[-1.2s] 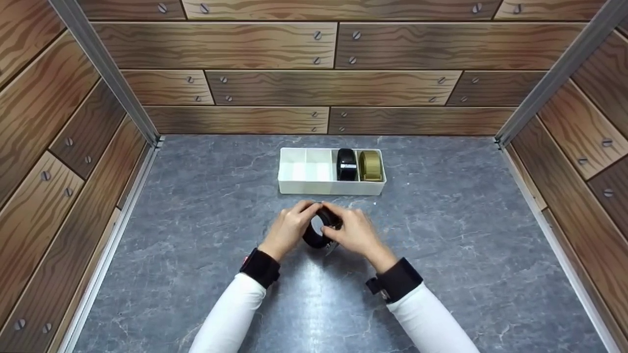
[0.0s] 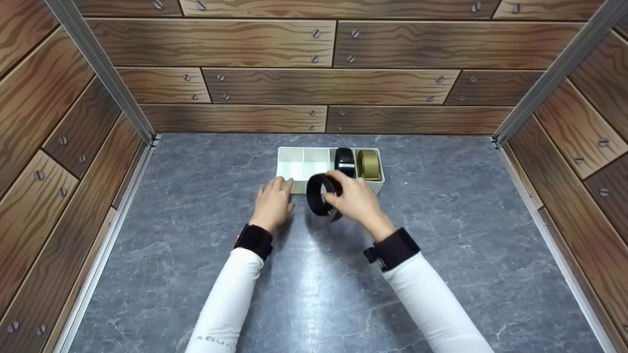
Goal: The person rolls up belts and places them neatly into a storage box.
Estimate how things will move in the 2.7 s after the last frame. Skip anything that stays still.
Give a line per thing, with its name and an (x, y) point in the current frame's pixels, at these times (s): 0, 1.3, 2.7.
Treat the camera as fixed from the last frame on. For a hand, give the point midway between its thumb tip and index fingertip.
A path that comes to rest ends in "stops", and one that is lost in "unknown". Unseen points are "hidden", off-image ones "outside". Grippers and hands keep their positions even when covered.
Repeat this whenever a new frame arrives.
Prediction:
rolled black belt: (323, 196) (315, 172) (317, 170)
left hand: (303, 197) (308, 212) (308, 212)
right hand: (334, 188) (320, 172) (336, 194)

